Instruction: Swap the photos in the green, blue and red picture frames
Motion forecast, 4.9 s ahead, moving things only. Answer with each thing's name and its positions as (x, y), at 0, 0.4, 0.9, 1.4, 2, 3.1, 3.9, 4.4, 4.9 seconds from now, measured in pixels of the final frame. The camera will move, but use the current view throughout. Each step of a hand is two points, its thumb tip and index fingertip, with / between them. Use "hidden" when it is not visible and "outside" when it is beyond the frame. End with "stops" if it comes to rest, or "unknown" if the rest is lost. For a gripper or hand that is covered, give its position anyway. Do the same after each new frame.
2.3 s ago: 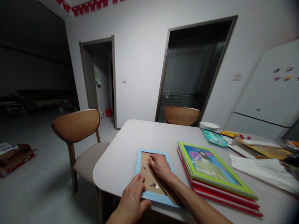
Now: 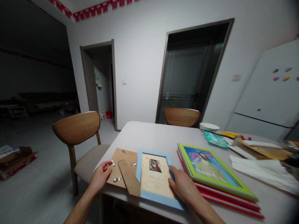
pink portrait photo with cream back: (157, 175) (158, 175) (149, 156) (135, 171) (136, 172) (159, 175) (156, 177) stops
left hand: (112, 167)/(113, 163) (121, 173)/(121, 162) (149, 174)/(151, 158) (123, 179)/(122, 170) (132, 197)/(139, 177) (151, 210)/(152, 194) (148, 211)/(153, 200) stops
right hand: (171, 178)/(169, 166) (174, 170)/(174, 158) (173, 166)/(174, 152) (175, 180)/(171, 171) (150, 176)/(146, 165) (170, 165)/(166, 157) (163, 171)/(160, 165) (166, 171)/(162, 161) (162, 176)/(156, 169)

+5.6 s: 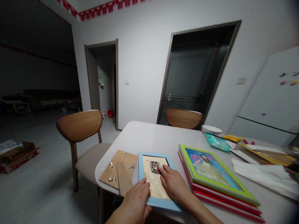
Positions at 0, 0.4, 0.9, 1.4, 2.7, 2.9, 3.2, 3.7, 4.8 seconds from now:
light blue picture frame: (159, 179) (158, 179) (159, 180) (159, 180) (153, 174) stops
brown backing board with stand: (121, 170) (121, 170) (121, 169) (122, 167) (151, 172) stops
left hand: (147, 212)/(152, 187) (142, 211)/(148, 187) (110, 196)/(113, 176) (115, 187)/(114, 173) (149, 205)/(149, 194) (149, 204)/(149, 193) (148, 204)/(148, 193) (147, 202)/(147, 192) (147, 205)/(144, 194)
right hand: (163, 175)/(158, 168) (155, 179)/(154, 168) (126, 188)/(126, 175) (132, 184)/(125, 175) (160, 190)/(153, 186) (157, 197)/(149, 190) (157, 206)/(149, 187) (153, 203)/(148, 193) (142, 169)/(140, 172)

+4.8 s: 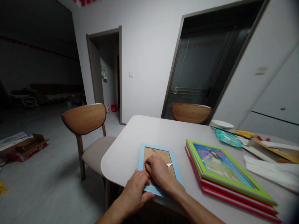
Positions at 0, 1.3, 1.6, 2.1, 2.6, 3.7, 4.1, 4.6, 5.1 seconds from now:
light blue picture frame: (158, 169) (163, 173) (163, 174) (163, 175) (164, 177) (163, 179) (163, 175) (184, 160) (229, 161)
brown backing board with stand: (158, 167) (163, 172) (163, 175) (163, 175) (163, 175) (163, 175) (163, 174) hidden hidden
pink portrait photo with cream back: hidden hidden hidden hidden hidden hidden hidden (188, 155) (228, 160)
left hand: (153, 198)/(151, 188) (155, 201)/(153, 190) (154, 201)/(153, 190) (154, 201)/(153, 191) (156, 206)/(155, 195) (159, 215)/(158, 194) (158, 207)/(164, 190) (195, 176)/(182, 162) (215, 175)/(208, 164)
right hand: (148, 163)/(146, 165) (157, 167)/(152, 166) (174, 167)/(173, 172) (174, 167)/(170, 168) (176, 171)/(171, 171) (157, 151)/(158, 153) (180, 155)/(177, 154) (187, 167)/(180, 159) (250, 164)/(247, 158)

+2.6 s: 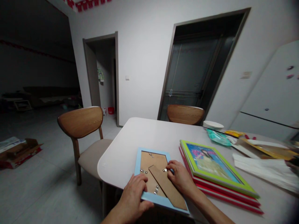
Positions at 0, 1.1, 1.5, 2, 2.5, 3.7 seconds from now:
light blue picture frame: (158, 176) (157, 179) (157, 175) (174, 158) (216, 159) (160, 135)
pink portrait photo with cream back: hidden hidden hidden (176, 154) (215, 157) (160, 134)
green picture frame: (211, 164) (211, 164) (211, 164) (211, 164) hidden (159, 144)
red picture frame: (220, 189) (220, 189) (220, 189) (220, 189) (220, 189) (160, 149)
red picture frame: (221, 197) (221, 197) (221, 197) (221, 197) (221, 197) (160, 153)
left hand: (150, 205)/(149, 194) (153, 213)/(152, 193) (152, 205)/(158, 189) (182, 172)/(172, 160) (204, 171)/(198, 162) (146, 139)/(144, 138)
right hand: (169, 170)/(165, 170) (152, 152)/(153, 154) (172, 155)/(170, 154) (177, 165)/(172, 158) (235, 160)/(233, 155) (175, 139)/(176, 137)

